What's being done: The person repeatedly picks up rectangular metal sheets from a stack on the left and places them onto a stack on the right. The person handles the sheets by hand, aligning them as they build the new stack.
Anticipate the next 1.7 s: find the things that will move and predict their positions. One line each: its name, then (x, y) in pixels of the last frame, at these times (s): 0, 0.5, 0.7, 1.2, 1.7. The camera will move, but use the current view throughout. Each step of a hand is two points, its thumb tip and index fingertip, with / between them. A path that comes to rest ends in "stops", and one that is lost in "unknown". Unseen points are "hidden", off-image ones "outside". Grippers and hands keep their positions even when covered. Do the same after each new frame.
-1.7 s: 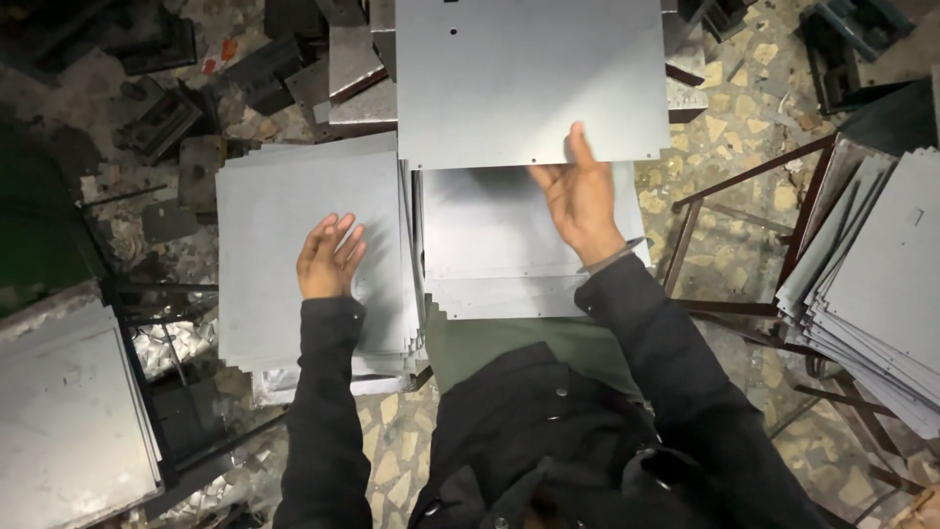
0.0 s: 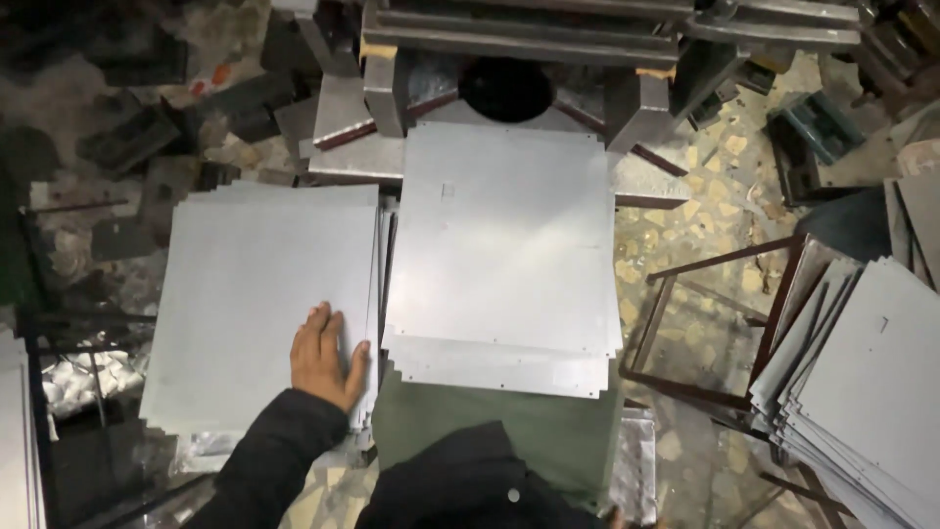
grey metal sheet with rectangular cutout: (264, 310) (270, 320) (236, 364) (426, 220) (536, 154)
left hand: (368, 344)/(340, 317) (192, 359)/(140, 377) (142, 468)/(148, 478) (292, 345)/(280, 313) (408, 179)/(416, 195)

